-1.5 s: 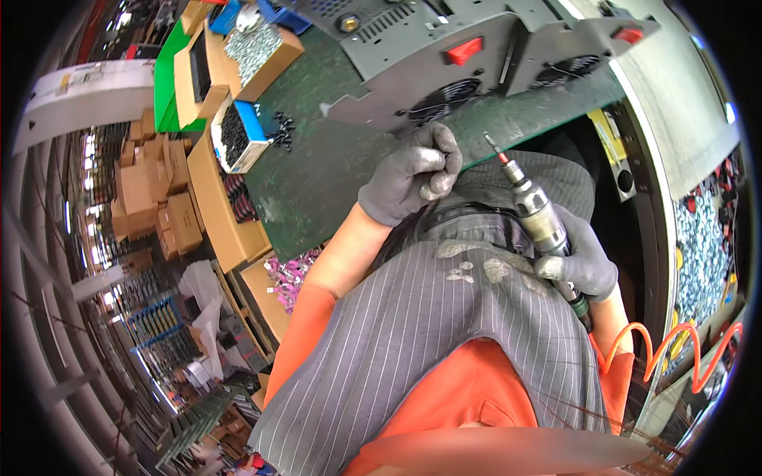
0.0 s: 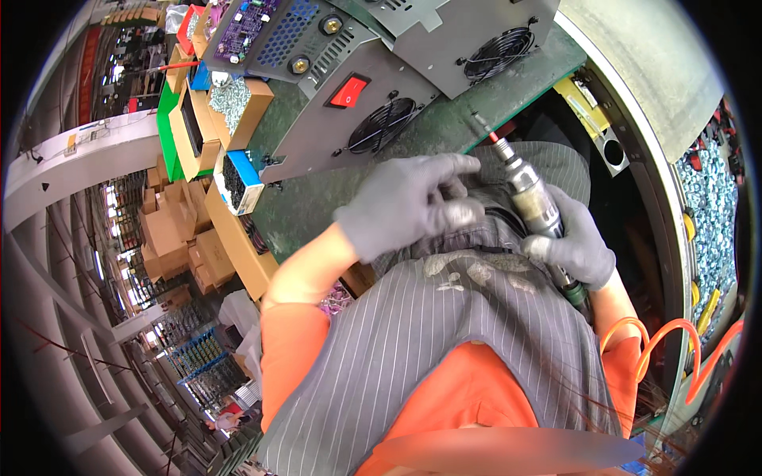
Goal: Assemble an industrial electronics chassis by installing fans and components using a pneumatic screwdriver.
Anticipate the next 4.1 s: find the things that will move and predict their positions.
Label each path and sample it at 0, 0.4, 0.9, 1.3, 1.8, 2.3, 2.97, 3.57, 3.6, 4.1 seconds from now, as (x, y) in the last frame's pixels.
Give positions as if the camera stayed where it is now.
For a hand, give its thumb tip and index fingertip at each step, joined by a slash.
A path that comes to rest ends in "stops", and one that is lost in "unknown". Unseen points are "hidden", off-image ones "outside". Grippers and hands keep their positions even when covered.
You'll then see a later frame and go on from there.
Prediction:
pneumatic screwdriver: (533, 200) (531, 179) (538, 177) (538, 180) (536, 186) (505, 232) (516, 228) (558, 192) (567, 185) (576, 149)
small black screw: (475, 115) (476, 91) hidden hidden hidden hidden hidden hidden hidden hidden
small black screw: hidden hidden hidden hidden hidden (427, 163) (447, 155) (504, 107) (515, 99) (523, 62)
left hand: (480, 217)/(468, 170) (482, 38)/(440, 40) outside (278, 160)/(275, 152) (275, 160)/(275, 157) (410, 163)/(429, 158) (436, 152)/(444, 151) (451, 217)/(472, 162) (444, 239)/(471, 165) (471, 49)/(461, 44)
right hand: (530, 247)/(528, 192) (526, 219)/(525, 173) (536, 216)/(529, 172) (538, 219)/(534, 177) (536, 225)/(535, 182) (507, 287)/(499, 228) (519, 281)/(516, 227) (555, 243)/(549, 194) (563, 229)/(560, 182) (572, 186)/(566, 148)

